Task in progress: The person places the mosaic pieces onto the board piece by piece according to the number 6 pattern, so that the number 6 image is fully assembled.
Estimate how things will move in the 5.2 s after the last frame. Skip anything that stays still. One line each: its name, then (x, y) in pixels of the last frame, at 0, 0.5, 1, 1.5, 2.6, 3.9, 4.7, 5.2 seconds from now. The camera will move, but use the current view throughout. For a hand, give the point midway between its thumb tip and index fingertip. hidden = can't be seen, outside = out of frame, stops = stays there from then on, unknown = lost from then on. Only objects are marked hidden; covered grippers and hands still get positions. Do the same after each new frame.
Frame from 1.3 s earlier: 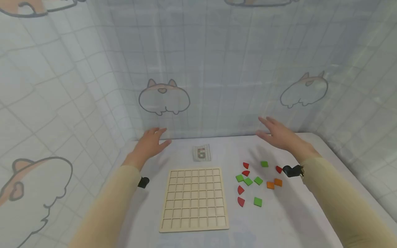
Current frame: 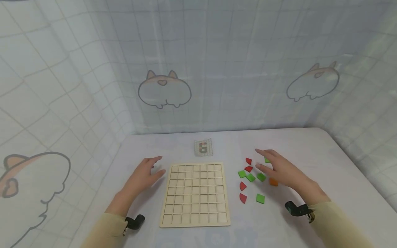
red quarter-circle mosaic piece: (243, 198) (243, 198) (243, 198) (243, 198) (239, 202) (237, 192) (217, 173) (206, 172)
left hand: (156, 165) (157, 179) (160, 192) (160, 196) stops
right hand: (251, 160) (248, 174) (242, 186) (239, 199) (234, 205) (232, 197) (212, 176) (201, 175)

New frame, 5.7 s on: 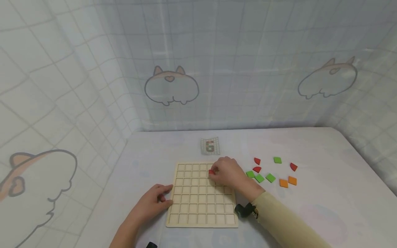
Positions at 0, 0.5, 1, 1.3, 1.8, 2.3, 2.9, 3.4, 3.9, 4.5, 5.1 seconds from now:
orange square mosaic piece: (283, 183) (283, 183) (283, 183) (283, 183) (283, 183) (283, 183) (283, 183) (284, 183) (283, 184) (282, 182) (267, 177)
right hand: (206, 177) (203, 178) (205, 178) (211, 178) (231, 181) (253, 182) (271, 183) (278, 184) (279, 187) (277, 186) (261, 181)

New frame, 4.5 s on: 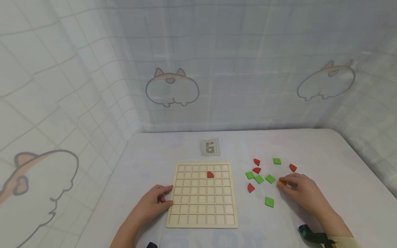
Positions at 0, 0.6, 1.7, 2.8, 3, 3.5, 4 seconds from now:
orange square mosaic piece: (281, 183) (266, 178) (227, 172) (202, 176) stops
right hand: (276, 187) (260, 181) (220, 176) (195, 179) (195, 179) (195, 179) (200, 178)

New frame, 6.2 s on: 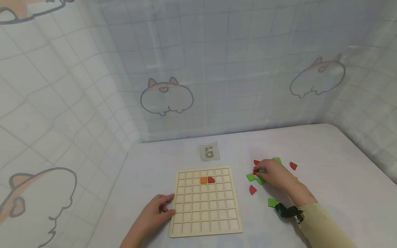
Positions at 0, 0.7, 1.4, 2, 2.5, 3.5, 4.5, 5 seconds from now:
red quarter-circle mosaic piece: (256, 172) (257, 171) (243, 170) (223, 173) (209, 176) (196, 181) stops
right hand: (251, 175) (253, 174) (240, 173) (218, 177) (204, 181) (190, 186) (190, 187) (200, 184)

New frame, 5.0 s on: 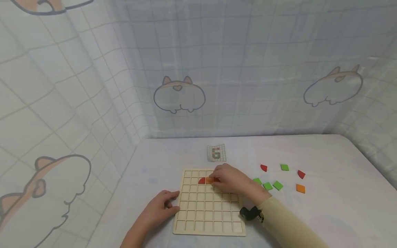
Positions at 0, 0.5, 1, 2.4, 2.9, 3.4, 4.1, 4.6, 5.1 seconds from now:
green square mosaic piece: (277, 208) (277, 208) (277, 208) (277, 208) (277, 208) (277, 207) (273, 205) (253, 199) (232, 191)
right hand: (206, 184) (221, 183) (237, 182) (267, 208) (269, 214) (270, 213) (268, 210) (248, 204) (227, 196)

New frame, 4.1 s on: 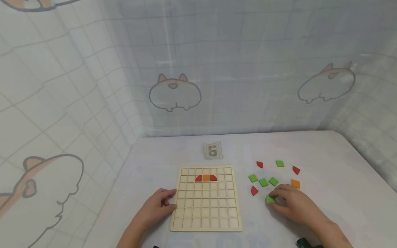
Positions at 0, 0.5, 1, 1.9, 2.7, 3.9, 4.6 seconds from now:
green square mosaic piece: (270, 200) (250, 194) (229, 188) (203, 184) (198, 185) stops
right hand: (265, 206) (245, 200) (224, 193) (197, 188) (192, 190) (203, 189) (224, 189)

